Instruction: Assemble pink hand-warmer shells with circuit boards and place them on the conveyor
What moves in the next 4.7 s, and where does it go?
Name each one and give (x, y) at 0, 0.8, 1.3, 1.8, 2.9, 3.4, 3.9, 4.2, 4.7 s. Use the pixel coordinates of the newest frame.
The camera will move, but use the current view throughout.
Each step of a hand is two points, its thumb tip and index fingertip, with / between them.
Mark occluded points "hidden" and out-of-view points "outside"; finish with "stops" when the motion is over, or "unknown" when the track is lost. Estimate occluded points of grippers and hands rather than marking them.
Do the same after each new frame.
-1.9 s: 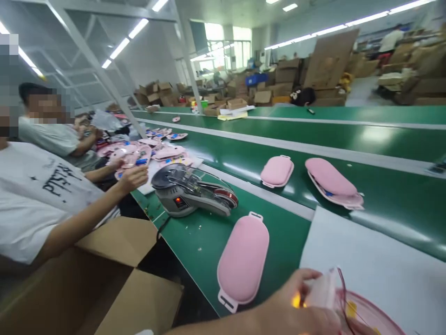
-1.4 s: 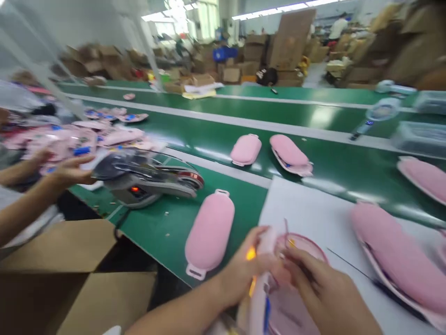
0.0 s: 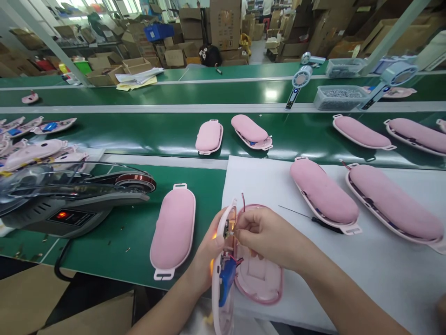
pink shell half with circuit board and blue battery: (224, 268) (226, 267) (224, 264) (222, 262) (229, 264) (230, 245) (227, 278) (225, 288) (219, 287)
pink padded shell cover with wires: (259, 261) (259, 261) (259, 261) (259, 261) (259, 261) (259, 261) (247, 278) (236, 321) outside
right hand: (245, 241)/(240, 244) (247, 241)/(244, 245) (250, 215)/(243, 222) (251, 202)/(249, 212) (237, 243)/(244, 262) unknown

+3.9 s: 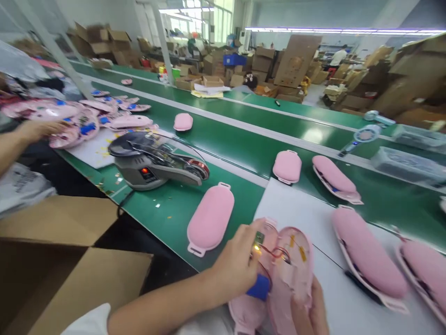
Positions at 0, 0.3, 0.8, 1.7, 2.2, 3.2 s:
pink padded shell cover with wires: (291, 277) (296, 293) (279, 295) (266, 280) (282, 281) (273, 285)
left hand: (256, 254)/(265, 222) (251, 256)/(271, 232) (246, 253)/(263, 248) (245, 255)/(265, 227) (245, 254)/(267, 226) (250, 261)/(254, 220)
right hand: (293, 284)/(295, 261) (300, 296)/(291, 260) (279, 297)/(281, 259) (278, 281)/(276, 257) (290, 287)/(299, 254) (281, 276)/(281, 246)

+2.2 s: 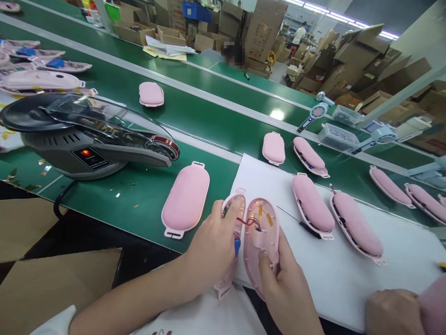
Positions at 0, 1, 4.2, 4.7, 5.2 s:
pink shell half with circuit board and blue battery: (230, 244) (232, 247) (243, 242) (242, 232) (263, 216)
pink padded shell cover with wires: (261, 244) (255, 250) (255, 243) (253, 237) (269, 215)
left hand: (224, 227)/(243, 198) (230, 232)/(231, 194) unknown
right hand: (264, 245)/(269, 217) (257, 238)/(255, 213) (211, 267)/(214, 272) (269, 233)/(271, 221) (276, 223)/(273, 216)

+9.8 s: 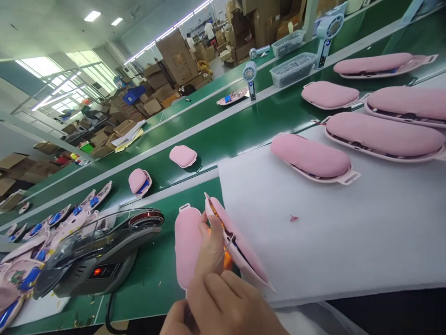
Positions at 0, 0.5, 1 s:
right hand: (192, 287)/(196, 303) (223, 275)/(203, 293) (205, 284)/(191, 309)

